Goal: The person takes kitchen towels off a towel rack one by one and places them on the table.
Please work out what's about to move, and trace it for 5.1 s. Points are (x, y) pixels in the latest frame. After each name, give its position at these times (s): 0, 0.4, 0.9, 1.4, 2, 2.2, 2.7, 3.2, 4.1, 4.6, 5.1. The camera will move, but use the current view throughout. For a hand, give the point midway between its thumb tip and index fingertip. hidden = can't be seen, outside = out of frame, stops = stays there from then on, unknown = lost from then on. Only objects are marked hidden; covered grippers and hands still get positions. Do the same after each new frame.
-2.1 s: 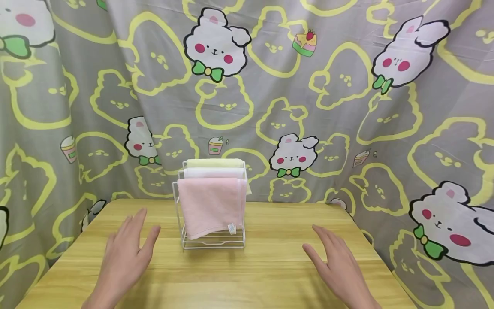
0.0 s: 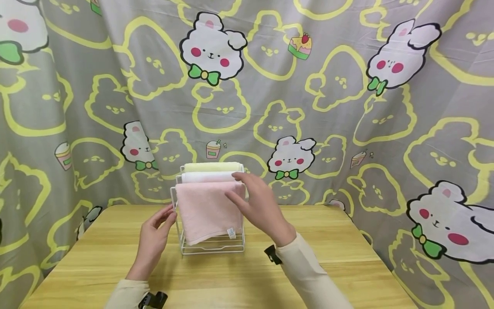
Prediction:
pink towel: (210, 210) (210, 210) (210, 210) (209, 211) (209, 209) (208, 206) (208, 201) (206, 202) (206, 207) (208, 218) (207, 242)
right hand: (228, 185) (216, 182) (211, 183) (210, 188) (210, 185) (211, 183) (212, 177) (211, 177) (215, 183) (220, 192) (224, 207)

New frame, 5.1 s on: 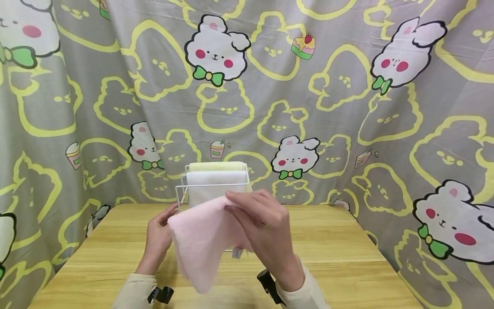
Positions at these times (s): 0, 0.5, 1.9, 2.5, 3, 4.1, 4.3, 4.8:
pink towel: (210, 238) (215, 249) (213, 284) (218, 277) (218, 278) stops
right hand: (226, 204) (227, 217) (215, 262) (220, 247) (219, 251) (224, 252) stops

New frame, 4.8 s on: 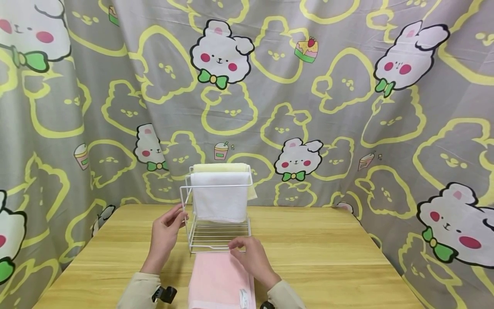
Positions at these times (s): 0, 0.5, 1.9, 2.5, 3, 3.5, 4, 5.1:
right hand: (229, 251) (231, 244) (240, 179) (233, 168) (226, 166) (220, 170) (219, 176) (220, 170)

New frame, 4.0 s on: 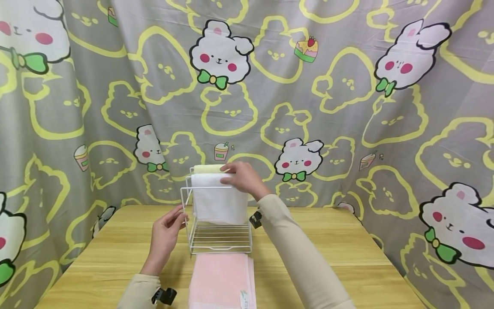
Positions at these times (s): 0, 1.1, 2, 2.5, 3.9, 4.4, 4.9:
white towel: (220, 198) (220, 195) (219, 189) (220, 186) (222, 181) (226, 193) (231, 199)
right hand: (219, 176) (220, 170) (221, 164) (226, 163) (240, 166) (248, 174) (257, 184)

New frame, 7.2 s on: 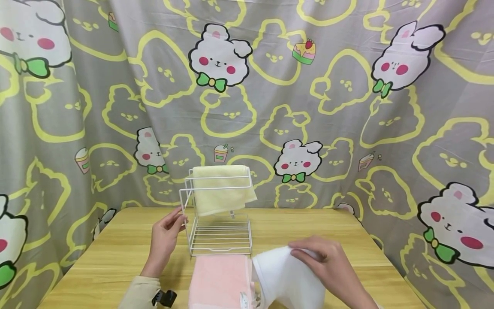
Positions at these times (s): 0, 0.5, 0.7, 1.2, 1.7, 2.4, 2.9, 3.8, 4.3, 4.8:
white towel: (288, 278) (291, 292) (290, 292) (288, 283) (286, 280) (284, 281) stops
right hand: (291, 253) (292, 271) (291, 272) (288, 257) (284, 251) (279, 255) (278, 257) (281, 255) (280, 251) (277, 235)

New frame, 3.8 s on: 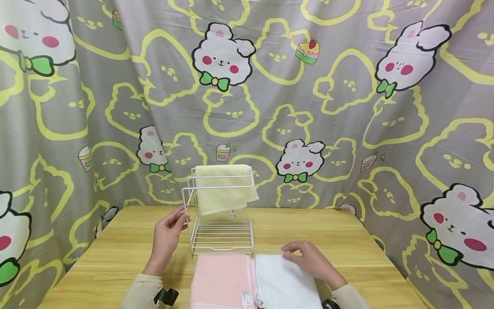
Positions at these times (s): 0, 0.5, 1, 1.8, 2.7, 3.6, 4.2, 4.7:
right hand: (283, 255) (282, 251) (279, 235) (264, 188) (237, 162) (229, 166) stops

